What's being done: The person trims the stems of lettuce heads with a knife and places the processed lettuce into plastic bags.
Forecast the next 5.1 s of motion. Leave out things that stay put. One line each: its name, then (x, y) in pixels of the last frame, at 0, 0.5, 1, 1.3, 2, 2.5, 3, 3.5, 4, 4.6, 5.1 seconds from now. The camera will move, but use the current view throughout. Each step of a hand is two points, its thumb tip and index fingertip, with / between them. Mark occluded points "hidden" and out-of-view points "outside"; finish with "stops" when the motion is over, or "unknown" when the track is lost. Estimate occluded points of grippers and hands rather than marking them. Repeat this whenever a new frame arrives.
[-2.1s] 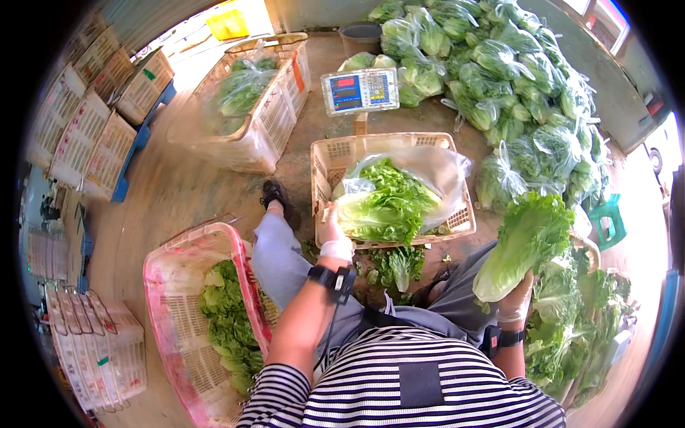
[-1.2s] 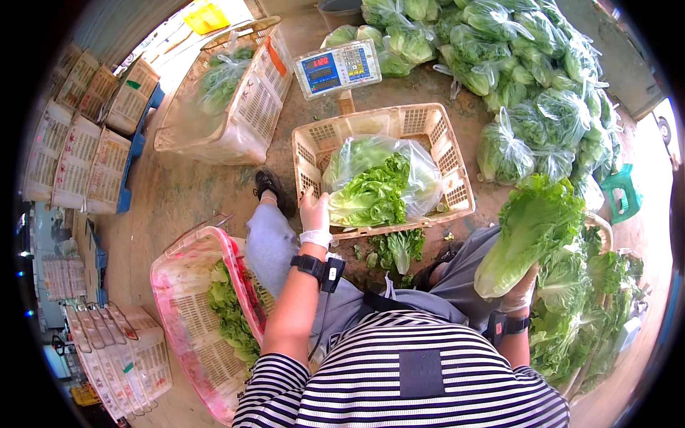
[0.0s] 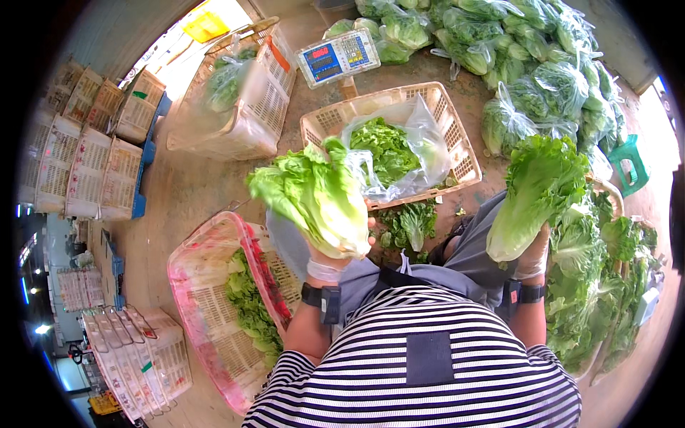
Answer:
dark green lettuce head: (535, 196) (613, 233) (605, 244) stops
pale green lettuce head: (316, 201) (402, 157) (509, 141) (573, 148) (591, 168) (541, 137) (570, 185) (557, 223) (539, 224) (532, 232) (550, 253)
small lettuce leaf: hidden hidden hidden hidden hidden (611, 354) (580, 369) stops
rounded lettuce leaf: hidden hidden hidden hidden hidden hidden hidden hidden hidden (557, 238) (610, 318)
left hand: (304, 209)/(352, 190) (377, 171)/(420, 159) (507, 177)/(522, 165) (555, 187)/(573, 174) (570, 186)/(580, 192) (528, 147)/(545, 151) (546, 219)/(534, 229) (527, 235)/(567, 198) (503, 246)/(530, 233) (496, 240)/(519, 227) (515, 293)/(563, 254)
right hand: (548, 222)/(529, 204) (601, 264)/(619, 257) (518, 228)/(544, 207) (567, 239)/(578, 227) (579, 243)/(580, 240) (611, 306)/(613, 287) (569, 244)/(587, 233) (554, 272)/(557, 261) (546, 265)/(548, 254) (567, 271)/(564, 265) (548, 275)/(545, 260)

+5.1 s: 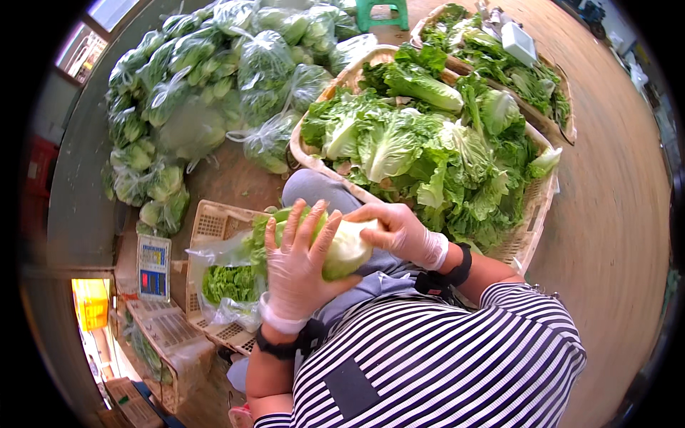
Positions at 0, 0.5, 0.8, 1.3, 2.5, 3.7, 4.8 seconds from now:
pale green lettuce head: (316, 242) (321, 257) (327, 260) (367, 232) (390, 235) (284, 276) (332, 225)
knife with wooden handle: hidden hidden hidden hidden (429, 201) (409, 146) (409, 146)
large white-ribbed lettuce leaf: (392, 148) (392, 148) (378, 137) (511, 148) (483, 129) stops
left hand: (358, 279)/(336, 214) (319, 256)/(319, 234) (325, 255)/(324, 235) (379, 239)/(369, 208) (412, 230)/(395, 220) (221, 276)/(240, 232) (330, 225)/(300, 190)
right hand: (360, 232)/(351, 221) (422, 157)/(423, 153) (403, 147)/(405, 136) (533, 185)/(537, 176) (450, 223)/(451, 214) (348, 217)/(333, 181) (351, 253)/(344, 192)

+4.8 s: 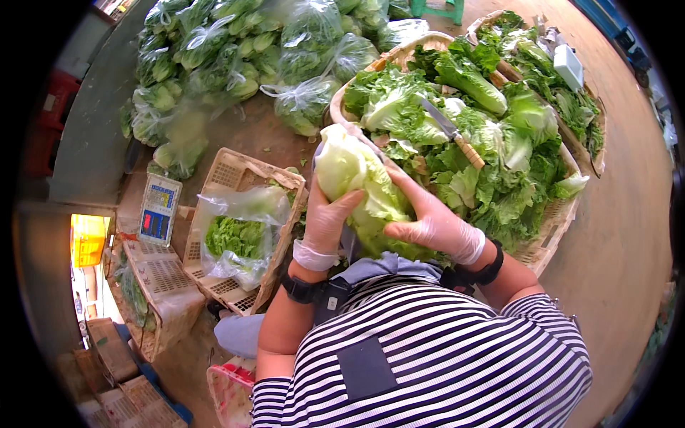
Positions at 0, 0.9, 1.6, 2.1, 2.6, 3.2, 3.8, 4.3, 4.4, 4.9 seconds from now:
pale green lettuce head: (366, 193) (346, 224) (323, 215) (304, 216) (298, 215) (289, 237) (288, 252) (299, 252) stops
left hand: (366, 191)/(337, 150) (306, 216)/(319, 189) (291, 217)/(291, 187) (284, 212)/(273, 191) (284, 206)/(269, 193) (235, 235)/(259, 205) (237, 246)/(261, 214) (250, 234)/(272, 214) (250, 234)/(273, 217) (255, 234)/(271, 211)
right hand: (382, 225)/(385, 161) (356, 197)/(355, 182) (337, 198)/(329, 184) (328, 220)/(327, 210) (331, 233)/(334, 219) (398, 198)/(385, 185) (268, 230)/(266, 216) (258, 211)/(257, 199) (259, 205)/(259, 194) (263, 206)/(254, 196)

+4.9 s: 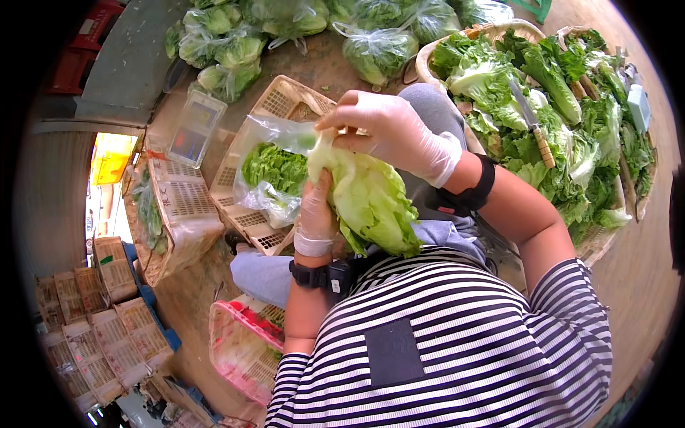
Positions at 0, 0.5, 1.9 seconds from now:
pale green lettuce head: (362, 195) (378, 197) (273, 167)
left hand: (318, 167)/(336, 148) (339, 174)/(353, 151) (279, 211)/(254, 202)
right hand: (338, 137)/(330, 124) (356, 131)/(354, 117) (290, 160)/(267, 145)

